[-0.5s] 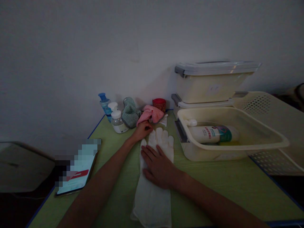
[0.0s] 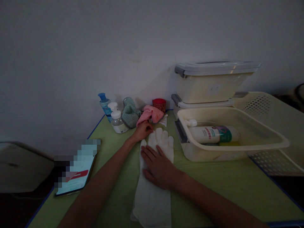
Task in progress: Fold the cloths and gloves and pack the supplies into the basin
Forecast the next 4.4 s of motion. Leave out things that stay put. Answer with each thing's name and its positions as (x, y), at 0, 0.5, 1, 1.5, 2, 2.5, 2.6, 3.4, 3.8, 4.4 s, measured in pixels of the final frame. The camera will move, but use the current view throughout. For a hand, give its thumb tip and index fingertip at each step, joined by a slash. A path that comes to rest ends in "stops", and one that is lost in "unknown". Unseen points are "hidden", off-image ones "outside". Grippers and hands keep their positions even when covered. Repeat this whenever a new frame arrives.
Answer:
left hand: (152, 130)/(152, 130) (155, 128)/(158, 128) (158, 130)/(160, 129) (156, 128)/(158, 128) (156, 129)/(158, 129) (157, 129)/(159, 130) (157, 128)/(160, 130) (164, 129)/(167, 128) (163, 131)/(168, 132) (161, 130)/(166, 130)

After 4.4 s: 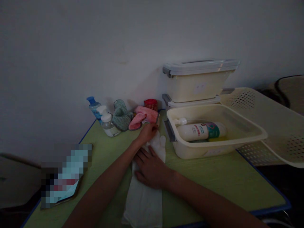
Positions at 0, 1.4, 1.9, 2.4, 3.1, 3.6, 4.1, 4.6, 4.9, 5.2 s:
stacked pair of white gloves: (147, 176) (147, 176) (147, 175) (147, 175) (148, 175) (148, 174) (148, 175) (148, 171) (147, 171) (148, 169)
right hand: (134, 173)/(133, 156) (134, 172)/(133, 156) (134, 172)/(132, 157) (135, 172)/(134, 159) (134, 172)/(133, 158) (135, 172)/(133, 158) (134, 173)/(135, 160) (142, 160)/(133, 148) (156, 152)/(145, 144) (152, 167)/(151, 151)

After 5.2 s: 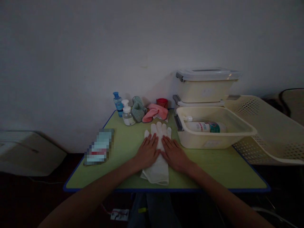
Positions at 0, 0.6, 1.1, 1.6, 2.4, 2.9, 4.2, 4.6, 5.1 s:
left hand: (158, 149)/(158, 138) (157, 157)/(157, 144) (154, 173)/(156, 154) (150, 164)/(154, 159) (146, 131)/(147, 131) (146, 131)/(147, 130) (149, 139)/(146, 133) (148, 134)/(145, 128) (150, 136)/(146, 126)
right hand: (161, 151)/(160, 140) (166, 157)/(162, 148) (162, 174)/(158, 157) (163, 186)/(162, 181) (162, 123)/(159, 123) (160, 122)/(158, 123) (153, 150)/(151, 147) (155, 129)/(152, 129) (151, 136)/(151, 130)

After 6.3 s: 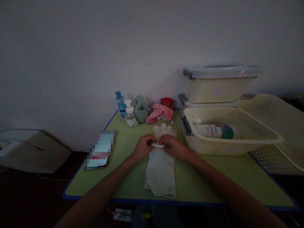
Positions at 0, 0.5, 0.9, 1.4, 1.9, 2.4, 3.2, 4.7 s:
stacked pair of white gloves: (161, 158) (161, 159) (162, 159) (162, 160) (162, 158) (162, 157) (162, 158) (162, 147)
left hand: (152, 146)/(157, 143) (152, 145)/(159, 138) (152, 151)/(160, 139) (156, 145)/(160, 140) (155, 145)/(159, 141) (157, 148)/(159, 151) (152, 161)/(158, 154) (151, 157)/(151, 158)
right hand: (164, 146)/(160, 147) (162, 149)/(158, 148) (163, 149)/(157, 149) (165, 151)/(157, 151) (166, 164)/(161, 164) (159, 193)/(157, 192) (157, 194)/(157, 191) (164, 135)/(160, 136)

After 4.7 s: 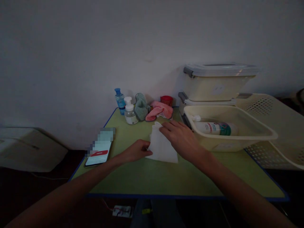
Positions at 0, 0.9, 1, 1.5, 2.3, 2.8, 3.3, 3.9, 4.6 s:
stacked pair of white gloves: (163, 144) (163, 145) (163, 145) (162, 144) (162, 144) (163, 144) (163, 144) (161, 143) (160, 138)
left hand: (152, 154)/(151, 155) (155, 150)/(155, 142) (155, 150)/(155, 142) (153, 149)/(151, 138) (151, 150)/(151, 134) (160, 148)/(164, 146) (165, 153)/(165, 140) (165, 153)/(164, 140) (154, 149)/(159, 142)
right hand: (165, 132)/(161, 133) (172, 131)/(161, 130) (173, 131)/(162, 130) (170, 130)/(159, 127) (160, 132)/(154, 131) (158, 134)/(152, 130) (165, 131)/(156, 125) (174, 159)/(172, 160) (173, 148)/(170, 148)

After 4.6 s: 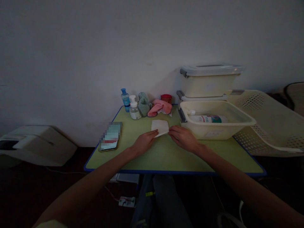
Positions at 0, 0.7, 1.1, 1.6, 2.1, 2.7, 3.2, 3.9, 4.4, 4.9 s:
stacked pair of white gloves: (160, 128) (161, 132) (166, 150) (162, 142) stops
left hand: (155, 137)/(160, 133) (152, 125)/(153, 128) (156, 138)/(153, 143) (155, 132)/(157, 132) (157, 142)/(158, 134) (156, 154)/(156, 133) (155, 154)/(155, 131) (156, 155)/(154, 129) (156, 154)/(157, 132) (156, 155)/(156, 132)
right hand: (171, 135)/(168, 136) (175, 120)/(170, 123) (181, 132)/(175, 133) (171, 129)/(165, 130) (168, 129)/(163, 129) (157, 148)/(159, 146) (155, 145)/(158, 147) (154, 147)/(153, 146) (163, 145)/(164, 145) (165, 148)/(160, 147)

